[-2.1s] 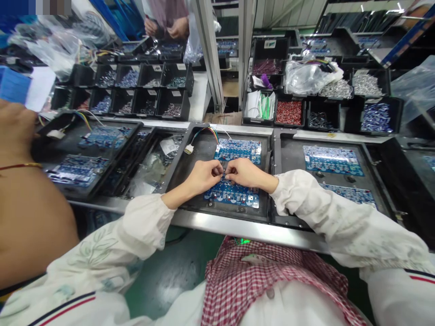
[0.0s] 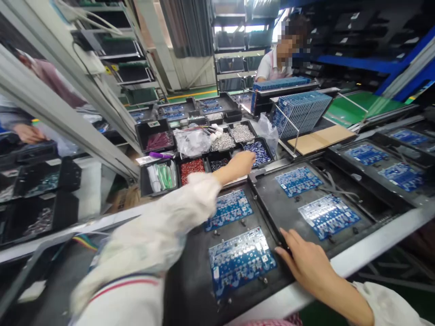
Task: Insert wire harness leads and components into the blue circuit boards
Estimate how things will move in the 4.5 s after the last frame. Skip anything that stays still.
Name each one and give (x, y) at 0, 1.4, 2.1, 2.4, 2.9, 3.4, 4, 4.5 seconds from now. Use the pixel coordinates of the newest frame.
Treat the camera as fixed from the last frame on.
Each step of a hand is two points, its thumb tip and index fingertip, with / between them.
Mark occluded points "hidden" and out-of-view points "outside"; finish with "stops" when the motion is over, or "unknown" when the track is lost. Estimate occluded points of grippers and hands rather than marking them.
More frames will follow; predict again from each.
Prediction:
black tray with two blue circuit boards: (217, 243) (192, 259) stops
black tray with two blue circuit boards: (313, 201) (294, 205) stops
handful of small blue components: (254, 158) (186, 257) (180, 256) (187, 259) (189, 256) (191, 267) (188, 271) (176, 301)
left hand: (254, 162)/(252, 166) (190, 254)/(195, 254) (183, 253)/(185, 260) (191, 255)/(194, 254) (194, 258)/(195, 254) (196, 250)/(197, 262) (194, 274)/(195, 267) (179, 299)/(182, 297)
right hand: (281, 245)/(277, 232) (189, 234)/(194, 233) (191, 236)/(193, 233) (202, 227)/(206, 228) (206, 228)/(207, 226) (222, 216)/(221, 218) (221, 220)/(220, 221) (205, 299)/(202, 300)

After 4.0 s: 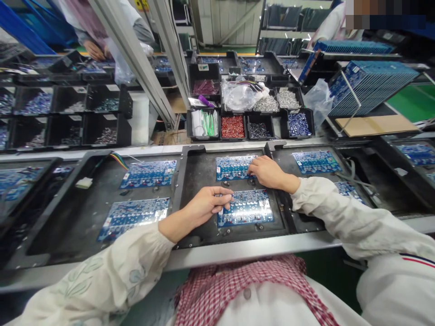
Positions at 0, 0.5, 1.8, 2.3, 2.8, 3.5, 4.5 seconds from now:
handful of small blue components: (228, 196) (218, 212) (229, 214) (233, 212) (234, 213) (235, 197) (294, 146)
left hand: (235, 197)/(232, 196) (221, 210)/(222, 211) (236, 213)/(231, 214) (239, 215)/(237, 213) (241, 220)/(237, 215) (234, 195)/(239, 197) (300, 146)/(297, 152)
right hand: (253, 172)/(250, 174) (237, 219)/(233, 219) (248, 217)/(249, 215) (247, 218)/(249, 215) (244, 220)/(245, 217) (254, 177)/(253, 177) (294, 183)/(291, 186)

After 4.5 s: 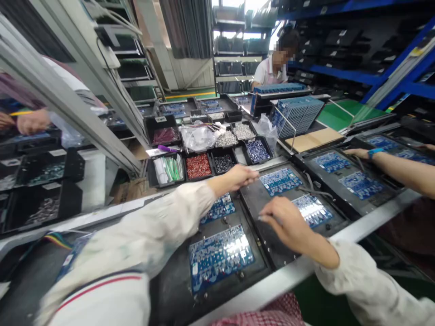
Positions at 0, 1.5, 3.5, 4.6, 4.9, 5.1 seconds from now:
pinch of small maroon components: hidden hidden (191, 120) (198, 211) stops
left hand: (260, 175)/(259, 181) (200, 274)/(220, 271) (193, 118)/(192, 119) (203, 210)/(202, 208) (203, 212)/(202, 212) (202, 207)/(204, 213)
right hand: (259, 217)/(259, 220) (242, 258)/(246, 259) (218, 179)/(215, 179) (218, 193)/(221, 193) (217, 194)/(221, 193) (212, 199)/(214, 197)

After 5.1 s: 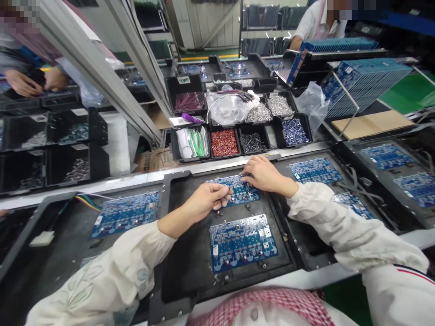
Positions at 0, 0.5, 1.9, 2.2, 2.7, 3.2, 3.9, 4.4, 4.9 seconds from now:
multicolored wire harness with white connector: hidden hidden hidden hidden hidden hidden hidden (230, 97) (164, 77)
pinch of small maroon components: (228, 193) (225, 195) (240, 233) (246, 224) hidden hidden hidden hidden hidden
left hand: (233, 189)/(232, 195) (231, 196)/(228, 193) (248, 238)/(244, 233) (253, 217)/(246, 224) unknown
right hand: (239, 180)/(241, 178) (242, 174)/(245, 176) (261, 223)/(258, 222) (251, 227)/(252, 223) (254, 222)/(258, 221) (253, 223)/(258, 222) (226, 203)/(224, 200) (227, 205)/(222, 202) (240, 183)/(235, 180)

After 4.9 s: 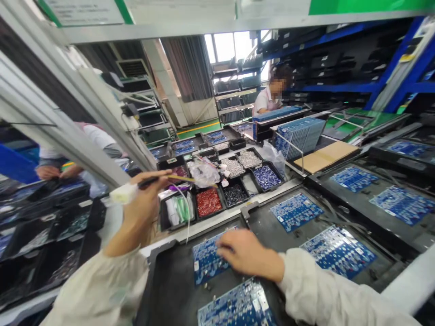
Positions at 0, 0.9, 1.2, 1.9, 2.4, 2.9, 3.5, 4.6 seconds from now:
multicolored wire harness with white connector: (148, 183) (153, 264) (154, 267) (160, 255) stops
left hand: (172, 181)/(171, 178) (164, 269)/(160, 267) (163, 270)/(157, 269) (171, 251)/(164, 251) stops
right hand: (221, 246)/(218, 244) (198, 262)/(200, 264) (196, 254)/(196, 255) (188, 262)/(191, 264) (190, 253)/(193, 255) (192, 251)/(195, 252) (191, 253)/(195, 254) (192, 273)/(197, 275)

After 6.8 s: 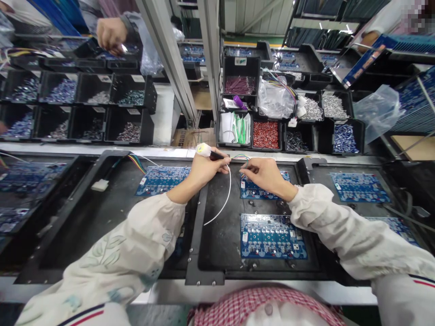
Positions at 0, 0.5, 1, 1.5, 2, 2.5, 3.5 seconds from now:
left hand: (235, 159)/(226, 157) (234, 159)/(226, 158) (232, 158)/(225, 156) (234, 161)/(227, 159) (233, 160)/(226, 158) (232, 159)/(225, 158) (227, 255)/(233, 252)
right hand: (241, 170)/(242, 172) (241, 172)/(241, 173) (243, 183)/(243, 181) (241, 171)/(241, 171) (240, 172)/(240, 173) (247, 202)/(251, 206) (254, 169)/(254, 170)

